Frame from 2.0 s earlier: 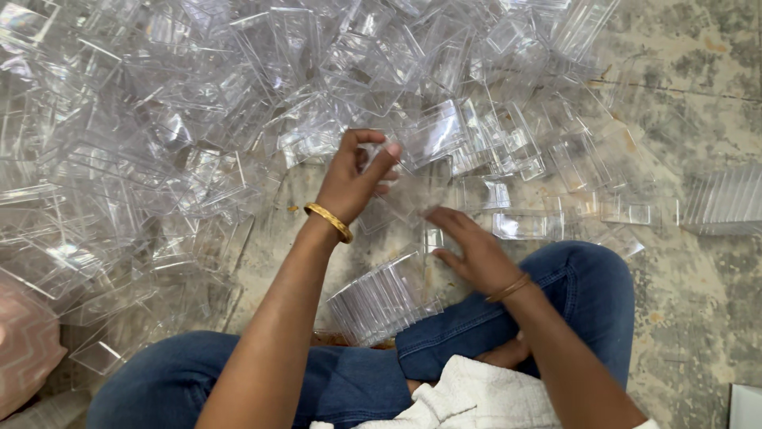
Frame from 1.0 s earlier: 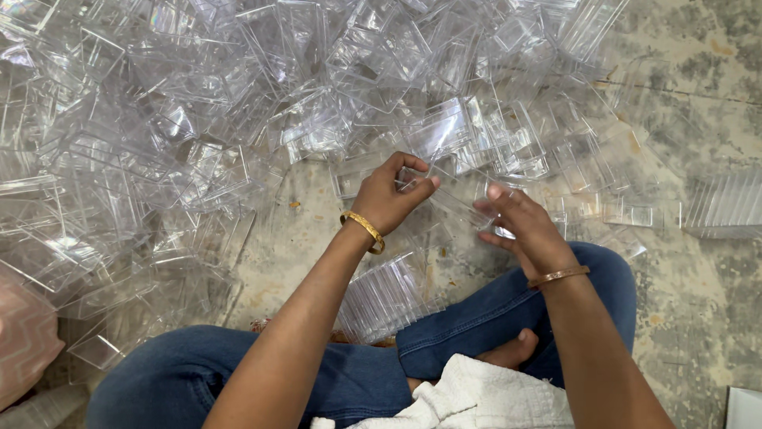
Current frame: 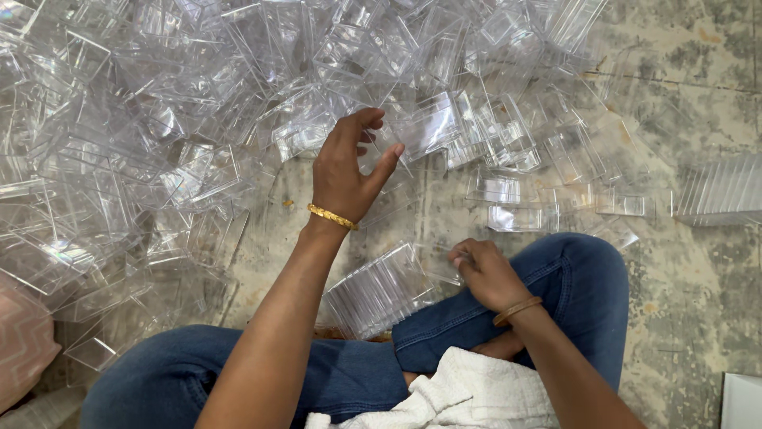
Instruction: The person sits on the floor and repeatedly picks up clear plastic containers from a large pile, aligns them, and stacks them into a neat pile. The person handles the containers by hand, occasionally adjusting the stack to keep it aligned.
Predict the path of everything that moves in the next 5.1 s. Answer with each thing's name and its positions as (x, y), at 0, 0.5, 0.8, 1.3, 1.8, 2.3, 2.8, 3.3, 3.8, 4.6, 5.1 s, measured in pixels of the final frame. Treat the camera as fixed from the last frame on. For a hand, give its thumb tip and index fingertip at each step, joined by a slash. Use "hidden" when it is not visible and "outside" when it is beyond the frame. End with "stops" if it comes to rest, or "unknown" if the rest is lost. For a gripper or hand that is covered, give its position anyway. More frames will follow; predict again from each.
stack of nested clear plastic containers: (383, 149) (380, 158) (383, 159) (387, 166) (372, 164) (377, 178) (429, 225) (422, 221) (429, 227) (418, 231) (424, 231)
clear plastic container: (438, 263) (418, 248) (410, 254) (404, 267) hidden hidden hidden hidden hidden hidden hidden
clear plastic container: (522, 218) (522, 218) (522, 218) (522, 218) (506, 215) (470, 213) (452, 227) hidden hidden hidden hidden
clear plastic container: (507, 189) (507, 189) (507, 189) (507, 189) hidden hidden hidden (481, 234) (445, 199) hidden hidden
left hand: (403, 148)/(381, 112) (400, 144)/(379, 113) (401, 146)/(382, 115) (404, 157)/(385, 124) (386, 141)/(364, 130) (401, 170)/(377, 138) (434, 199)/(436, 161) (419, 178)/(409, 183) (423, 191)/(427, 168) (407, 185)/(402, 192) (409, 182)/(398, 194)
right hand: (458, 260)/(454, 248) (442, 251)/(444, 251) (438, 260)/(438, 256) (423, 285)/(419, 277) (471, 221)/(487, 152) (481, 186)/(485, 178) (465, 226)/(456, 218) (483, 221)/(484, 206) (464, 212)/(446, 197) (544, 193)/(557, 168) (521, 217)/(517, 200)

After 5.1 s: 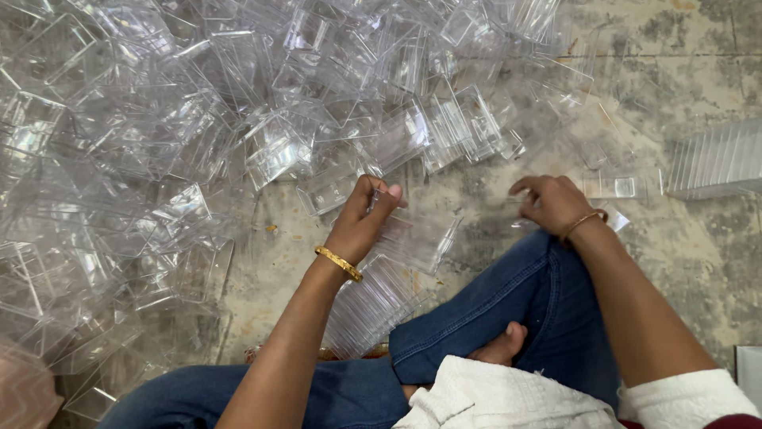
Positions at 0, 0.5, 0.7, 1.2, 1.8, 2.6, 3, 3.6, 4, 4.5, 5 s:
stack of nested clear plastic containers: (419, 236) (422, 259) (417, 256) (402, 266) (414, 265) (434, 285) (437, 263) (421, 256) (430, 266) (427, 274) (430, 297)
clear plastic container: hidden hidden hidden hidden hidden (536, 197) (536, 197) (536, 197) (534, 200) (458, 223) hidden
left hand: (397, 188)/(388, 201) (425, 221)/(423, 191) (407, 215)/(406, 208) (385, 226)/(381, 231) (410, 228)/(406, 214) (436, 258)/(432, 218) (417, 264)/(415, 208) (417, 218)/(408, 184) (411, 214)/(413, 204) (423, 222)/(420, 193) (430, 244)/(429, 239)
right hand: (518, 208)/(512, 191) (440, 235)/(421, 228) (504, 194)/(493, 177) (630, 134)/(611, 76) (500, 185)/(496, 152) (448, 241)/(439, 193) (455, 237)/(480, 223) (490, 238)/(476, 212) (510, 221)/(518, 196) (479, 224)/(465, 205) (449, 271)/(435, 247)

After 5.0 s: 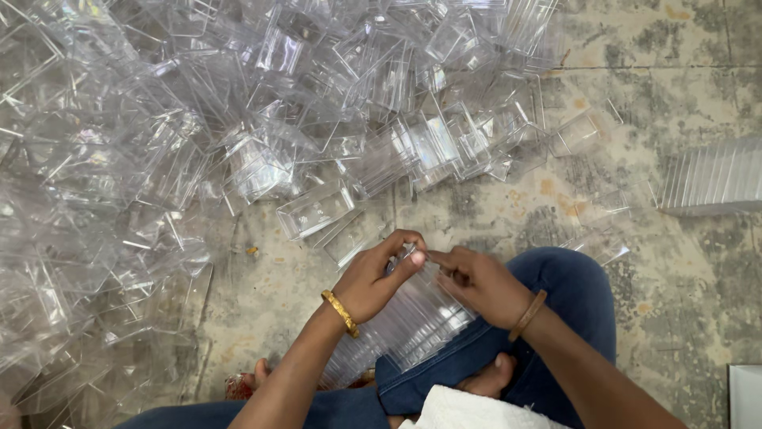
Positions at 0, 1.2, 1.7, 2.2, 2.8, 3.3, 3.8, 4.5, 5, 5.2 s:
stack of nested clear plastic containers: (421, 310) (388, 240) (401, 248) (401, 262) (421, 279) (429, 302) (413, 292) (405, 286) (422, 306) (424, 311)
left hand: (421, 257)/(421, 250) (366, 194)/(362, 172) (370, 200)/(375, 178) (372, 208)/(385, 201) (401, 232)/(408, 199) (416, 239)/(427, 233) (402, 224)/(409, 235) (397, 215)/(402, 224) (427, 242)/(429, 239) (436, 251)/(434, 245)
right hand: (441, 281)/(426, 256) (405, 292)/(405, 285) (449, 251)/(437, 234) (523, 151)/(524, 143) (477, 242)/(455, 216) (490, 264)/(453, 255) (573, 193)/(567, 179) (489, 218)/(489, 208) (470, 212)/(463, 200) (479, 222)/(472, 215)

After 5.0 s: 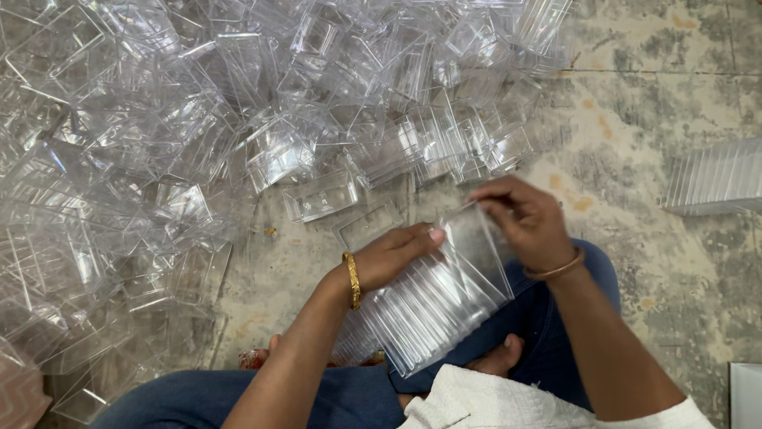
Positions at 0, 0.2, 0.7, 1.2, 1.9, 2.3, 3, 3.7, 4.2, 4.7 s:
stack of nested clear plastic containers: (431, 298) (433, 303) (432, 313) (431, 273) (433, 282) (443, 291) (412, 265) (435, 226) (403, 265) (406, 273)
clear plastic container: hidden hidden hidden (623, 247) (471, 224) (471, 239) hidden hidden hidden hidden
left hand: (439, 235)/(439, 234) (447, 242)/(444, 241) (455, 249)/(450, 242) (430, 207)/(427, 199) (443, 229)/(438, 202) (450, 235)/(442, 208) (385, 193)/(377, 173) (412, 218)/(379, 166) (317, 216)/(368, 201) (327, 219)/(369, 215)
right hand: (480, 207)/(475, 196) (489, 217)/(483, 211) (456, 241)/(450, 231) (602, 246)/(626, 229) (487, 201)/(482, 161) (478, 216)/(465, 188) (463, 238)/(457, 205) (401, 256)/(452, 177) (415, 257)/(427, 187) (411, 295)/(429, 190)

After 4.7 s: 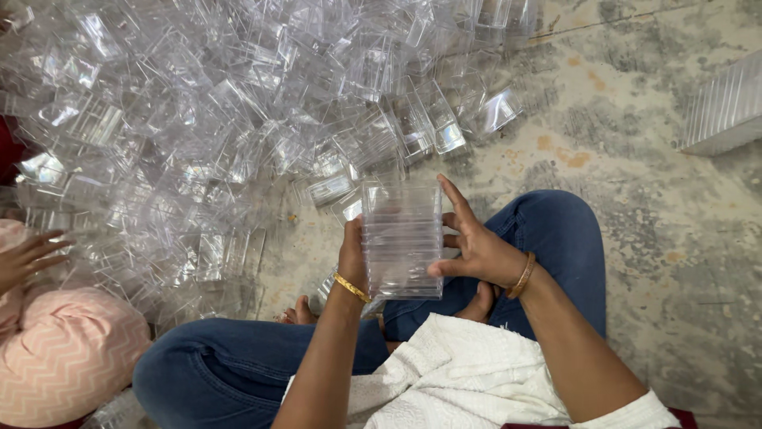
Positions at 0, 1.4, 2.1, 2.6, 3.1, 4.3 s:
stack of nested clear plastic containers: (402, 238) (689, 133) stops
stack of nested clear plastic containers: hidden hidden hidden hidden (377, 209) (402, 239)
clear plastic container: hidden hidden (482, 167) (472, 195) (480, 178) (415, 230)
left hand: (358, 214)/(397, 209) (357, 228)/(355, 203) (370, 238)/(363, 211) (351, 208)/(346, 193) (386, 216)/(365, 182) (381, 211)/(371, 188)
right hand: (429, 272)/(442, 175) (431, 156)/(445, 97) (474, 188)/(467, 163) (467, 173)/(485, 138) (489, 188)/(505, 136) (425, 244)/(416, 247)

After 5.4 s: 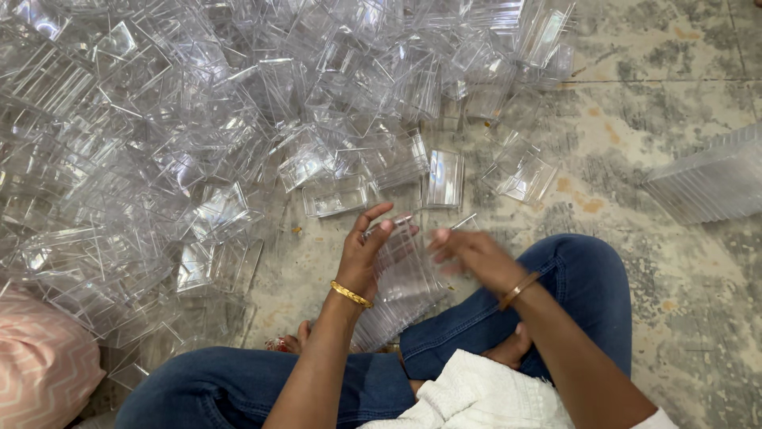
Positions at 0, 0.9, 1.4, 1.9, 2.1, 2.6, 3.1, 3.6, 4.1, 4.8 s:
stack of nested clear plastic containers: (405, 260) (408, 257) (390, 232) (387, 230) (387, 230) (407, 236) (368, 222) (393, 228) (408, 236) (429, 229)
clear plastic container: (444, 179) (444, 179) (445, 179) (488, 216) (484, 193) (431, 227) hidden hidden hidden hidden
short stack of clear plastic containers: (395, 161) (395, 161) (395, 161) (395, 161) (395, 161) (395, 161) (405, 150) (469, 191) (442, 214) (485, 211)
left hand: (389, 224)/(387, 206) (399, 229)/(390, 204) (337, 218)/(383, 205) (336, 216)/(378, 208) (338, 212)/(378, 208) (354, 216)/(385, 209) (309, 220)/(342, 203) (332, 217)/(361, 205) (348, 215)/(380, 207) (357, 210)/(390, 204)
right hand: (434, 240)/(436, 231) (437, 254)/(423, 230) (418, 194)/(423, 161) (471, 241)/(477, 219) (509, 215)/(502, 213) (460, 266)/(447, 256) (407, 164)/(410, 117) (493, 198)/(495, 203) (463, 235)/(465, 237) (497, 174)/(492, 162)

